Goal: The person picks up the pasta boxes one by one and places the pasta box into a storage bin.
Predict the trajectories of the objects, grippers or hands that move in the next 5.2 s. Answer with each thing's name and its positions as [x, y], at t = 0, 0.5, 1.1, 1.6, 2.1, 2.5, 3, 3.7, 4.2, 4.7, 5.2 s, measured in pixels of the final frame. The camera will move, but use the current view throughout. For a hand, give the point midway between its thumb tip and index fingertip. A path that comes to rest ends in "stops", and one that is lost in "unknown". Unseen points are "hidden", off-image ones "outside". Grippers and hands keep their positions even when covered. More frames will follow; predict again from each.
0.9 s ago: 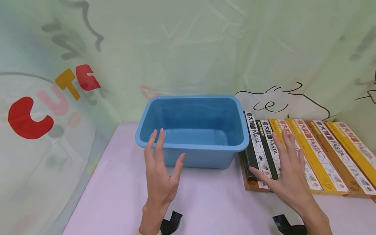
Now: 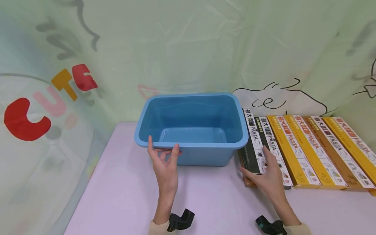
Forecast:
black and white pasta box: [253, 140] [252, 140] [257, 139] [270, 123] [206, 105] [197, 117] [195, 130] [195, 135] [190, 136] [190, 135] [192, 139]
right hand: [262, 157] [262, 158] [268, 157] [291, 150] [239, 122] [225, 124] [219, 130] [217, 134] [212, 137] stops

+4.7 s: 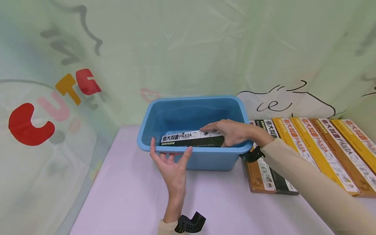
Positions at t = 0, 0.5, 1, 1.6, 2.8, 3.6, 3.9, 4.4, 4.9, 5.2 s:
brown and white pasta box: [257, 167] [257, 167] [257, 167] [257, 167] [257, 155] [256, 154] [256, 154] [261, 154] [295, 140] [275, 124]
right hand: [217, 140] [218, 138] [243, 130] [275, 157] [271, 174] [262, 172] [265, 173] [272, 172] [312, 163] [299, 142]

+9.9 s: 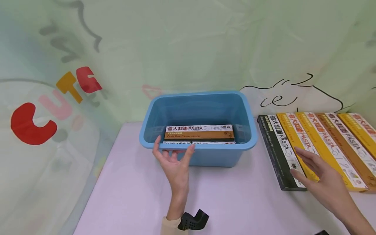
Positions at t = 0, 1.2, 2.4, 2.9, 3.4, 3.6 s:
black and white pasta box: [281, 151] [278, 151] [277, 150] [288, 144] [262, 114] [237, 111]
right hand: [301, 157] [298, 171] [294, 169] [309, 170] [298, 143] [277, 132]

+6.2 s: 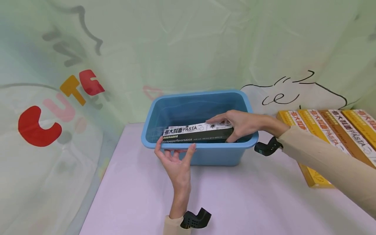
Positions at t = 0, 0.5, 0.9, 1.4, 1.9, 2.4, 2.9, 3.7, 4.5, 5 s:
yellow and white pasta box: [313, 172] [313, 172] [313, 172] [313, 172] [313, 172] [307, 149] [305, 150] [304, 148] [302, 145] [301, 131]
right hand: [224, 132] [224, 132] [229, 125] [275, 121] [315, 148] [327, 167] [332, 164] [320, 166] [324, 164] [326, 154]

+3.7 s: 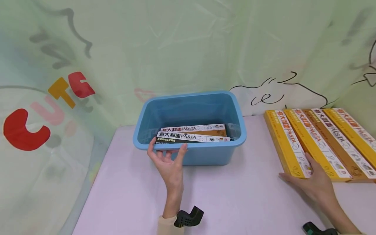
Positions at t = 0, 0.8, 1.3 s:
yellow and white pasta box: [287, 144] [285, 141] [280, 126]
right hand: [305, 161] [308, 160] [309, 150]

